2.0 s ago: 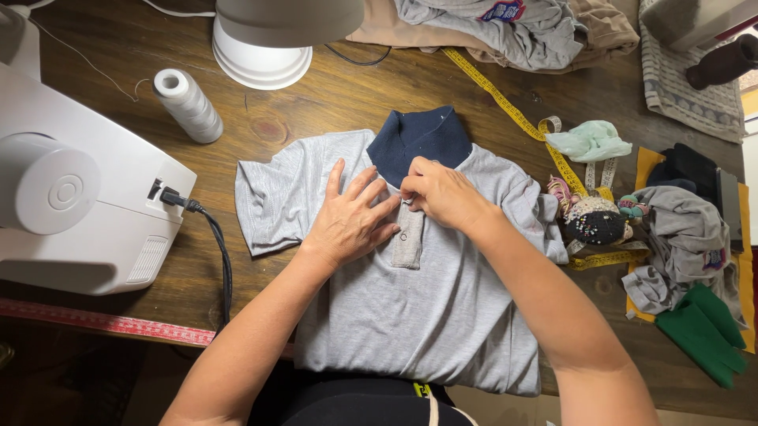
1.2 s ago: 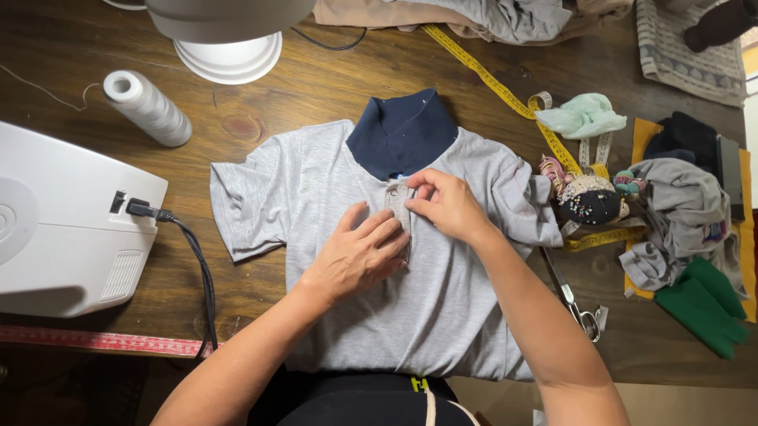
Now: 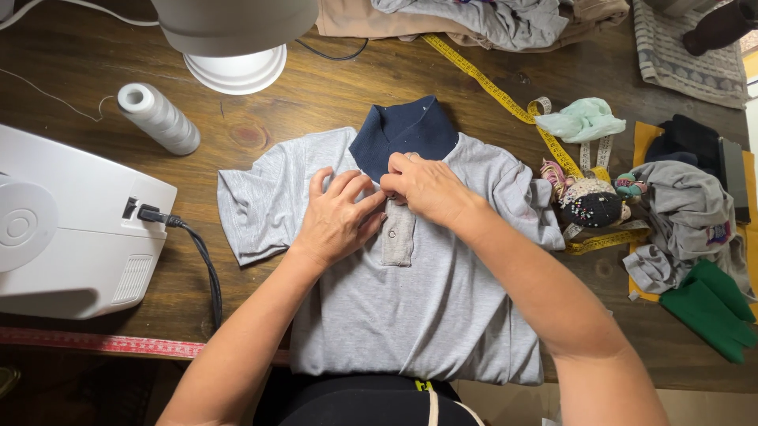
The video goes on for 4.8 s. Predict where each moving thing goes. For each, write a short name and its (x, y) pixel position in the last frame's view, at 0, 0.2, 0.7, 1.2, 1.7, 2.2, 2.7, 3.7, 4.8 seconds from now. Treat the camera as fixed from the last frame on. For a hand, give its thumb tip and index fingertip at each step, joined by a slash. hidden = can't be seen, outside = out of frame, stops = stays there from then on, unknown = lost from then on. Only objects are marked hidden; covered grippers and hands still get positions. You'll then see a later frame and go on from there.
left hand: (381, 216)/(383, 197) (380, 217)/(384, 194) (381, 217)/(384, 194) (378, 215)/(382, 196) (391, 214)/(380, 196) (390, 217)/(379, 197) (386, 229)/(378, 198) (385, 239)/(383, 197) (386, 236)/(383, 189)
right hand: (395, 197)/(394, 196) (391, 197)/(396, 195) (392, 197)/(401, 195) (402, 218)/(405, 212) (389, 244)/(397, 228) (391, 240)/(399, 238) (395, 238)/(396, 238) (389, 244)/(395, 236) (395, 238)/(393, 240)

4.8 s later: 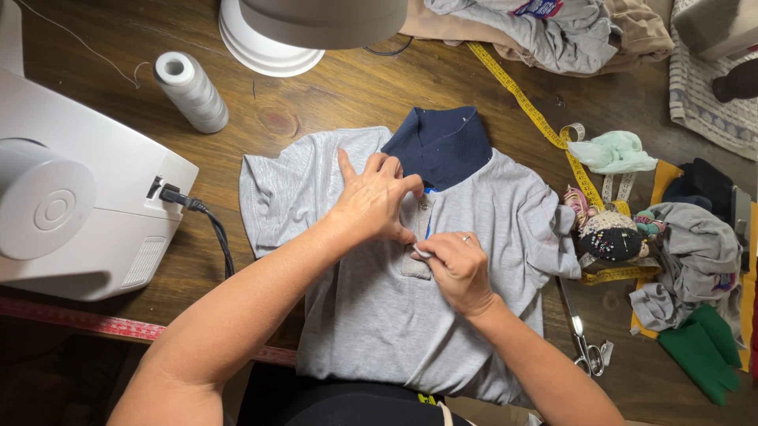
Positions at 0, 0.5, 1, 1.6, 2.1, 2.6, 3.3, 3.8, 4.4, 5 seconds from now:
left hand: (412, 246)/(415, 197) (409, 245)/(416, 194) (404, 235)/(417, 194) (416, 257)/(427, 230) (419, 263)/(435, 238) (405, 259)/(445, 246) (377, 233)/(378, 225) (398, 275)/(404, 254) (393, 292)/(391, 286) (394, 304)/(430, 259)
right hand: (421, 249)/(420, 251) (411, 253)/(424, 246) (415, 246)/(419, 236) (445, 266)/(443, 263) (433, 292)/(424, 283) (420, 285)/(420, 298) (423, 296)/(426, 293) (418, 277)/(441, 270) (423, 295)/(452, 279) (426, 315)/(451, 297)

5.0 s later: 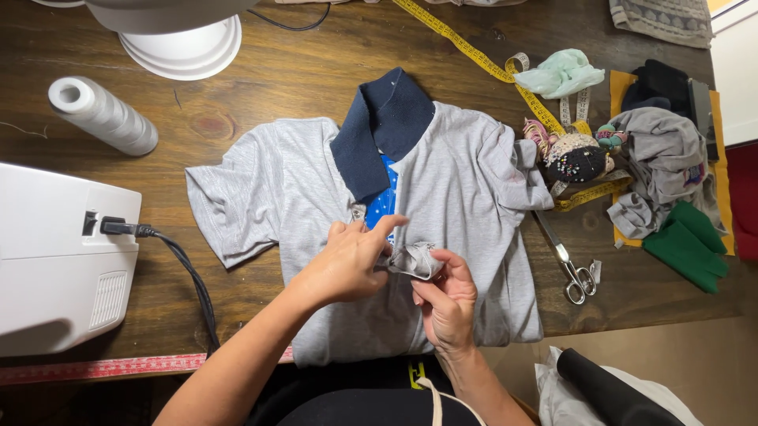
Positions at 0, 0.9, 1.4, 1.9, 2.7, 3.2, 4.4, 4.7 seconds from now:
left hand: (376, 277)/(401, 224) (388, 268)/(393, 224) (387, 264)/(390, 229) (392, 264)/(398, 225) (389, 262)/(411, 208) (388, 260)/(411, 211) (386, 255)/(393, 209) (385, 252)/(393, 216)
right hand: (412, 279)/(431, 256) (417, 267)/(434, 261) (416, 265)/(429, 249) (411, 285)/(422, 280) (401, 269)/(403, 262) (401, 260)/(395, 262) (392, 277)/(408, 253) (392, 262)/(396, 255)

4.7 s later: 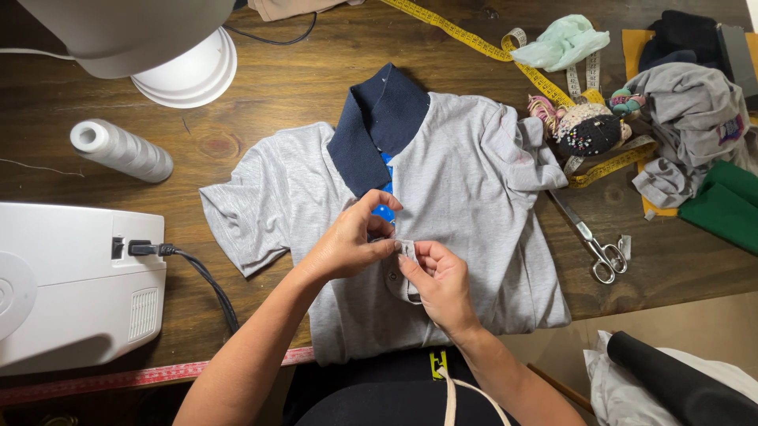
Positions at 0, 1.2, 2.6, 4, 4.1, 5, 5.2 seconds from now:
gray polo shirt with navy collar: (403, 227) (401, 230) (397, 228) (388, 234) stops
left hand: (391, 248)/(396, 211) (393, 245)/(390, 221) (392, 246)/(390, 221) (384, 249)/(392, 212) (383, 249)/(391, 208) (379, 266)/(378, 201) (378, 267)/(377, 204)
right hand: (399, 257)/(404, 250) (401, 247)/(404, 240) (585, 134)/(585, 132) (380, 240)/(389, 240) (376, 240)/(384, 241) (377, 237)/(377, 232) (375, 239)/(376, 233)

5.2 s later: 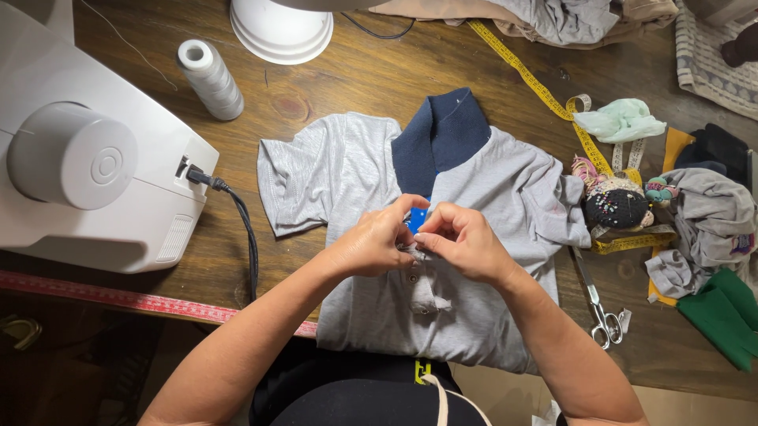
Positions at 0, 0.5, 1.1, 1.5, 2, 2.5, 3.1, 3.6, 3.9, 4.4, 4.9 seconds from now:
small sewing pin: (415, 241) (417, 243) (418, 252) (413, 241) (417, 240) (425, 245) (427, 255) (424, 255) (423, 259) (419, 258) (416, 258)
right hand: (417, 237)/(419, 232) (419, 237)/(421, 233) (421, 256)/(427, 254) (416, 239)/(416, 230) (420, 238)/(419, 233) (427, 240)/(427, 236) (435, 254)/(437, 256) (428, 254)/(431, 255) (427, 262)/(427, 264) (422, 263)/(422, 265) (419, 264)/(419, 267)

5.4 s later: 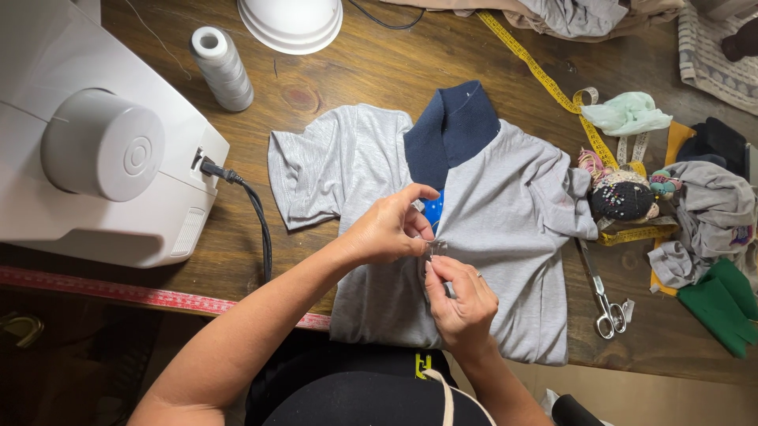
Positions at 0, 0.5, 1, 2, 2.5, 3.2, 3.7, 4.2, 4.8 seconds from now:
gray polo shirt with navy collar: (436, 234) (436, 235) (446, 232) (452, 233) (449, 230) stops
small sewing pin: (429, 257) (428, 261) (428, 257) (447, 256) stops
left hand: (424, 249)/(437, 201) (425, 251)/(435, 206) (423, 245)/(441, 212) stops
right hand: (431, 266)/(433, 266) (428, 269)/(432, 267) (423, 267)/(427, 263) (458, 265)/(455, 263) (451, 267)/(452, 266) (444, 267)/(447, 266) (451, 261)/(450, 263) (452, 259)/(451, 262) (457, 257)/(453, 260)

